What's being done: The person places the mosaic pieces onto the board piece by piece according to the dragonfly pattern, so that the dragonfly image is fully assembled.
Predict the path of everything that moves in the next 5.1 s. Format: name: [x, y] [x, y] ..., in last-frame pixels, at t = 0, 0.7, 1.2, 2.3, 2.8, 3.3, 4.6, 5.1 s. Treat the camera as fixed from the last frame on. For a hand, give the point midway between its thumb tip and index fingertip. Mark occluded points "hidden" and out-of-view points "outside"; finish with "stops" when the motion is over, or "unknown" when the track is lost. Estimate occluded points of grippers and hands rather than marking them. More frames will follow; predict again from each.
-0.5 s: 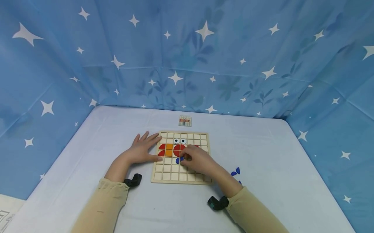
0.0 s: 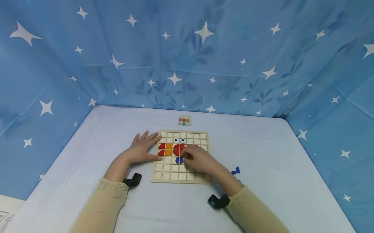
blue semicircle mosaic piece: hidden hidden [230, 180] [230, 180] [230, 180] [230, 180] [229, 170] [212, 163]
blue semicircle mosaic piece: [239, 184] [239, 184] [239, 184] [239, 184] [236, 179] hidden hidden [235, 174]
right hand: [185, 160] [185, 160] [200, 152] [241, 180] [239, 179] [235, 177] [231, 172] [214, 166]

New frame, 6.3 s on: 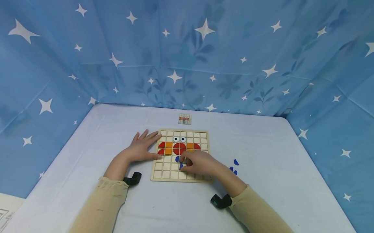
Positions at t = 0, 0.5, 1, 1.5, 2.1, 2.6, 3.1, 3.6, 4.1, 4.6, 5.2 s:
blue semicircle mosaic piece: [236, 162] [236, 162] [236, 162] [236, 162] [236, 162] [236, 162] [235, 161] [222, 155] [203, 155] [186, 157] [176, 165]
right hand: [184, 167] [185, 166] [197, 161] [228, 158] [240, 161] [238, 164] [239, 162] [226, 158] [206, 158] [189, 160] [178, 168]

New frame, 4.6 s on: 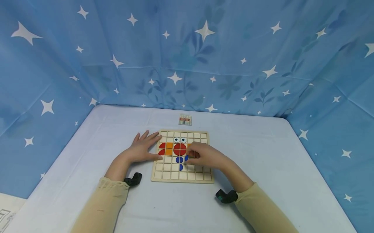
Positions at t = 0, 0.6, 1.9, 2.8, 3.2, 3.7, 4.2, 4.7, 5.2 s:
blue semicircle mosaic piece: [186, 158] [177, 165] stops
right hand: [190, 161] [179, 168] [181, 166] [229, 162] [235, 166] [233, 168] stops

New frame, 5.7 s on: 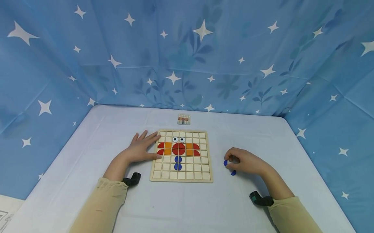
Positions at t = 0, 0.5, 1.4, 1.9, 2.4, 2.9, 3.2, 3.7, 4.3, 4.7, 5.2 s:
blue semicircle mosaic piece: [226, 162] [223, 162] [193, 160] [179, 166] [175, 173] stops
right hand: [230, 164] [227, 162] [197, 162] [181, 168] [178, 176] [177, 177] [177, 178] [177, 177] [176, 177] [177, 176] [193, 169]

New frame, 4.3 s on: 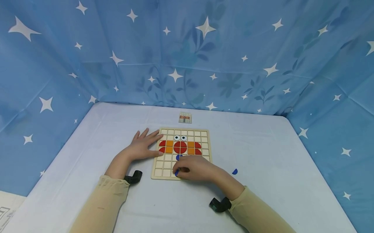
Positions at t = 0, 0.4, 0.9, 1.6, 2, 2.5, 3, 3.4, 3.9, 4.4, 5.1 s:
blue semicircle mosaic piece: [235, 172] [235, 172] [235, 172] [235, 172] [235, 172] [233, 172] [232, 170] [230, 169] [212, 164] [191, 165] [183, 172]
right hand: [177, 176] [178, 175] [195, 167] [236, 168] [239, 169] [236, 169] [235, 172] [233, 170] [214, 165] [193, 166] [185, 175]

